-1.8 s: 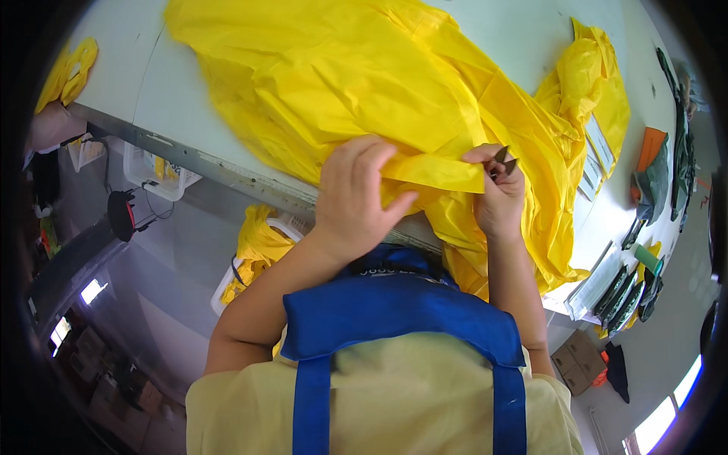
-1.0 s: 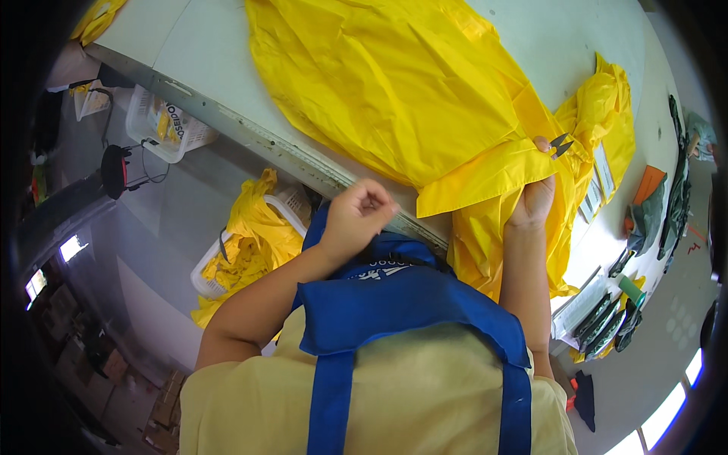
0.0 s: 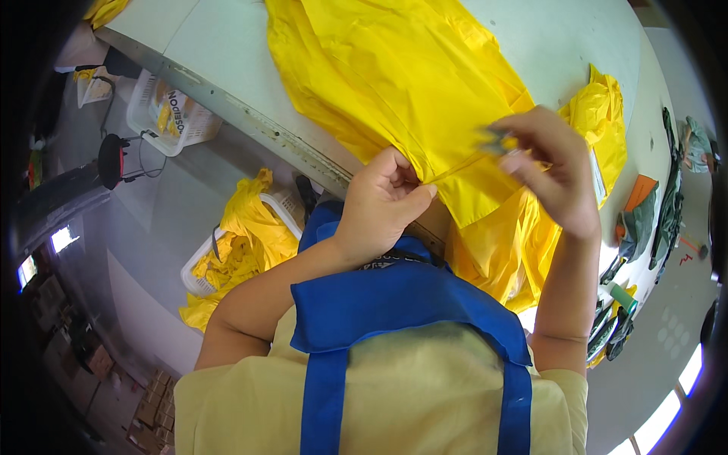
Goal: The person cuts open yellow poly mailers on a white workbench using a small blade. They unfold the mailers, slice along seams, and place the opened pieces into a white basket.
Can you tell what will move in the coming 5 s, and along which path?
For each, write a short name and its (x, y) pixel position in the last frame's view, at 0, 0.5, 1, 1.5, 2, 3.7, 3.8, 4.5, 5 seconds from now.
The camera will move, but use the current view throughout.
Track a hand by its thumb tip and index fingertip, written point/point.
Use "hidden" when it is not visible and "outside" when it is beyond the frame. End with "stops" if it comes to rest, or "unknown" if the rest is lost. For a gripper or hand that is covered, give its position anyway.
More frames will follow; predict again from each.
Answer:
yellow rain jacket: (438, 125) (435, 120) (440, 118) (437, 118) (434, 115) (518, 117) (522, 112) (515, 148) (508, 151)
thread snips: (500, 142) (475, 167) (477, 166) (483, 158) (473, 166) (610, 187) (611, 189) (613, 215) (488, 282)
left hand: (432, 187)/(430, 168) (436, 193)/(433, 181) (436, 191)/(437, 175) (432, 183)/(428, 163) (419, 173)/(414, 170) (510, 130)/(506, 127) (495, 148)/(488, 141) (450, 278)/(450, 280) (427, 172)/(427, 163)
right hand: (517, 153)/(514, 123) (474, 186)/(471, 154) (474, 185)/(472, 155) (476, 180)/(478, 148) (467, 188)/(471, 155) (592, 182)/(590, 173) (593, 184)/(591, 172) (605, 195)/(609, 190) (474, 292)/(466, 279)

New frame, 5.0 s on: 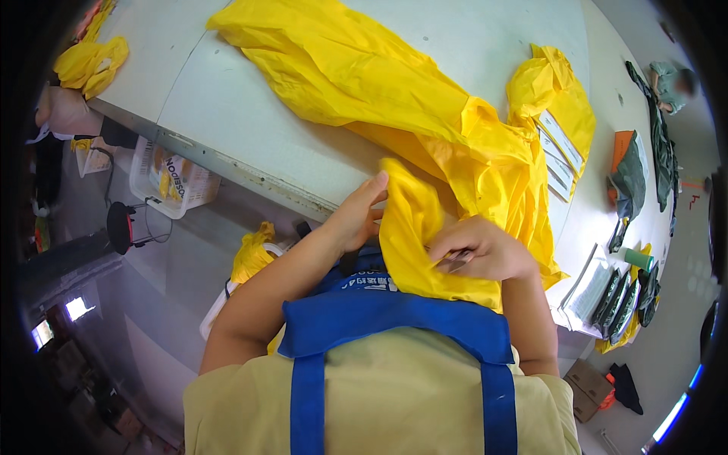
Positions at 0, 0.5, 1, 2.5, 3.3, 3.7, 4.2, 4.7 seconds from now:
yellow rain jacket: (449, 142) (429, 139) (437, 140) (433, 135) (440, 138) (438, 138) (441, 139) (435, 144)
thread snips: (457, 260) (501, 164) (543, 149) (474, 211) (479, 192) (478, 194) (522, 236) (487, 145)
left hand: (388, 183)/(392, 178) (404, 197)/(411, 174) (420, 227)/(430, 228) (410, 175)/(437, 182) (403, 162)/(440, 161) (400, 165)/(436, 166) (385, 162)/(427, 156) (418, 191)/(426, 141)
right hand: (446, 272)/(436, 262) (485, 170)/(471, 171) (500, 164)/(512, 147) (461, 184)/(468, 177) (459, 215)/(488, 179) (458, 213)/(487, 184) (503, 252)/(502, 217) (465, 157)/(448, 148)

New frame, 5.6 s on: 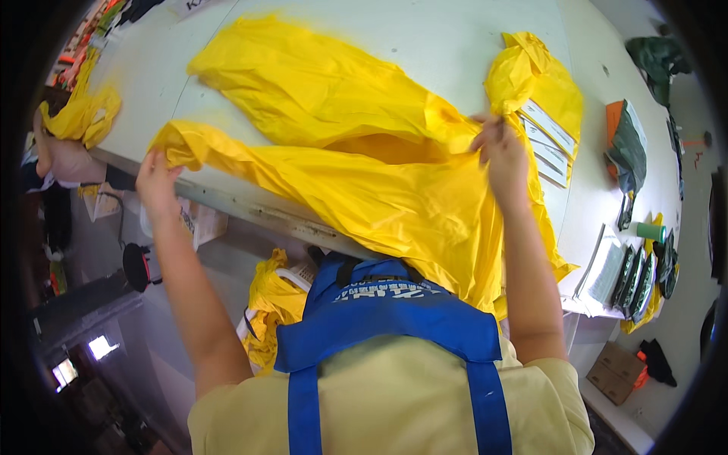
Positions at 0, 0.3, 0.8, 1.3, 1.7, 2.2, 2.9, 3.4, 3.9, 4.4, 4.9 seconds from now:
yellow rain jacket: (404, 171) (417, 159) (423, 158) (449, 168) (437, 167) (442, 165) (436, 176) (426, 169) (434, 169) (436, 170) (428, 137)
thread snips: (523, 109) (532, 104) hidden hidden hidden hidden (500, 278) (545, 233) (504, 232) (532, 221) (554, 172)
left hand: (161, 153)/(160, 145) (338, 142)/(318, 96) (440, 134)/(441, 117) (433, 218)/(455, 212) (447, 212)/(454, 203) (457, 247)/(463, 203) (454, 264)/(471, 235) (466, 229)/(472, 220) (473, 230)/(480, 225) (470, 231)/(480, 225) (471, 237)/(490, 230)
right hand: (486, 129)/(472, 126) (523, 103)/(517, 101) (424, 248)/(415, 228) (531, 181)/(507, 156) (534, 197)/(518, 175) (487, 240)/(495, 225) (494, 238)/(493, 233) (536, 264)/(535, 189) (499, 247)/(511, 215) (514, 259)/(514, 156) (510, 163)/(521, 159)

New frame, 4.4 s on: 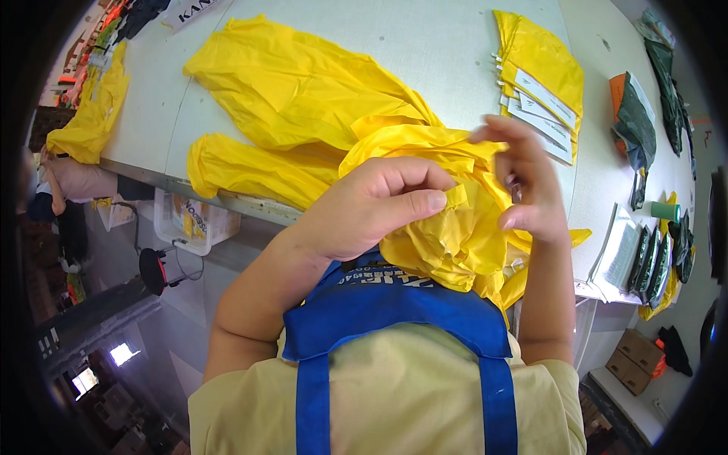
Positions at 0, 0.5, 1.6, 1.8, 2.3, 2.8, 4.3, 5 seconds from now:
yellow rain jacket: (398, 142) (394, 113) (430, 138) (399, 152) (370, 137) (376, 103) (371, 118) (350, 115)
thread snips: (514, 188) (537, 134) (507, 72) (470, 87) (414, 115) (381, 146) (516, 109) (480, 98)
left hand: (440, 203)/(454, 196) (452, 211)/(470, 202) (405, 121)/(421, 21) (296, 107)/(272, 98) (267, 70)/(261, 61) (369, 133)/(370, 112) (394, 142)/(403, 132) (325, 129)/(348, 111)
right hand: (495, 231)/(490, 122) (487, 130)/(499, 125) (483, 62)/(480, 38) (673, 99)/(659, 75) (413, 122)/(410, 112) (372, 161)/(370, 140) (498, 110)/(500, 112) (475, 102)/(467, 89)

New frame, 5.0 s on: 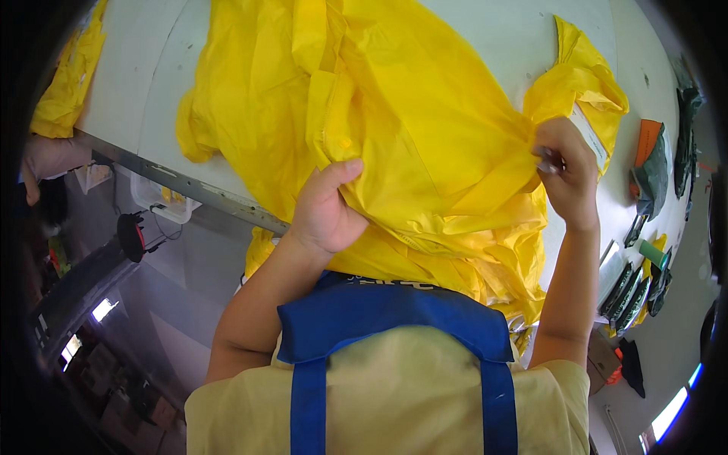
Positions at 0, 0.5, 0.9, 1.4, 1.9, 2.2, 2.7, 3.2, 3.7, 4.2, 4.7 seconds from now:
yellow rain jacket: (387, 142) (399, 152) (382, 161) (384, 163) (375, 187) (359, 184) stops
thread snips: (549, 163) (525, 197) (503, 224) (524, 277) (520, 244) (466, 273) (456, 260) (472, 245) (463, 243) (462, 253) (480, 228)
left hand: (352, 163)/(382, 130) (394, 211)/(415, 194) (346, 222)/(376, 191) (325, 211)/(362, 183) (407, 228)/(417, 188) (407, 225)/(421, 195) (417, 227)/(432, 201) (419, 225)/(432, 196) (419, 228)/(435, 191) (422, 227)/(433, 201) (420, 230)/(436, 191)
right hand: (539, 160)/(541, 148) (535, 207)/(540, 202) (501, 216)/(494, 201) (524, 247)/(532, 244) (496, 286)/(502, 196) (462, 305)/(447, 253) (452, 280)/(459, 249) (458, 271)/(465, 242) (459, 259)/(469, 235) (460, 276)/(465, 240) (468, 269)/(478, 211)

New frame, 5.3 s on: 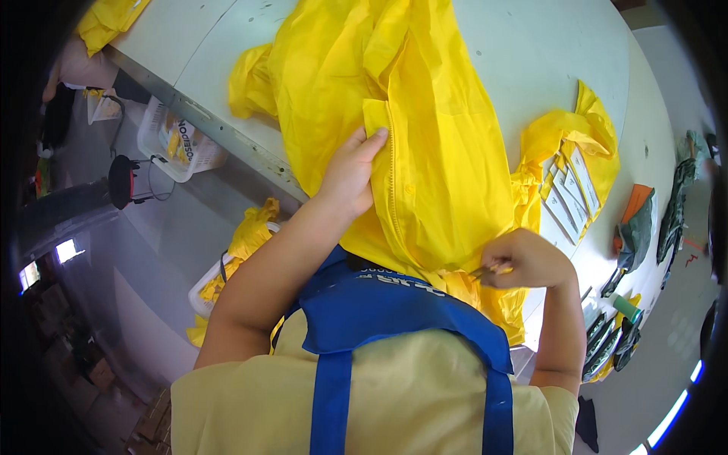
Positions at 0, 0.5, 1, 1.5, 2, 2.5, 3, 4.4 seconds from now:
yellow rain jacket: (409, 148) (396, 135) (395, 128) (422, 110) (380, 117) (393, 146) (399, 159) (460, 182)
thread snips: (490, 272) (412, 86) (468, 82) (619, 76) (405, 117) (439, 99) (439, 118) (570, 204)
left hand: (386, 131)/(396, 118) (387, 146)/(390, 123) (403, 89)/(390, 81) (341, 76)/(334, 50) (365, 119)/(357, 110) (386, 122)/(386, 115) (403, 127)/(404, 118) outside
right hand: (498, 268)/(493, 265) (420, 99)/(407, 94) (452, 101)/(445, 94) (606, 91)/(599, 81) (381, 133)/(390, 134) (431, 129)/(438, 112) (438, 145)/(452, 131) (523, 256)/(528, 242)

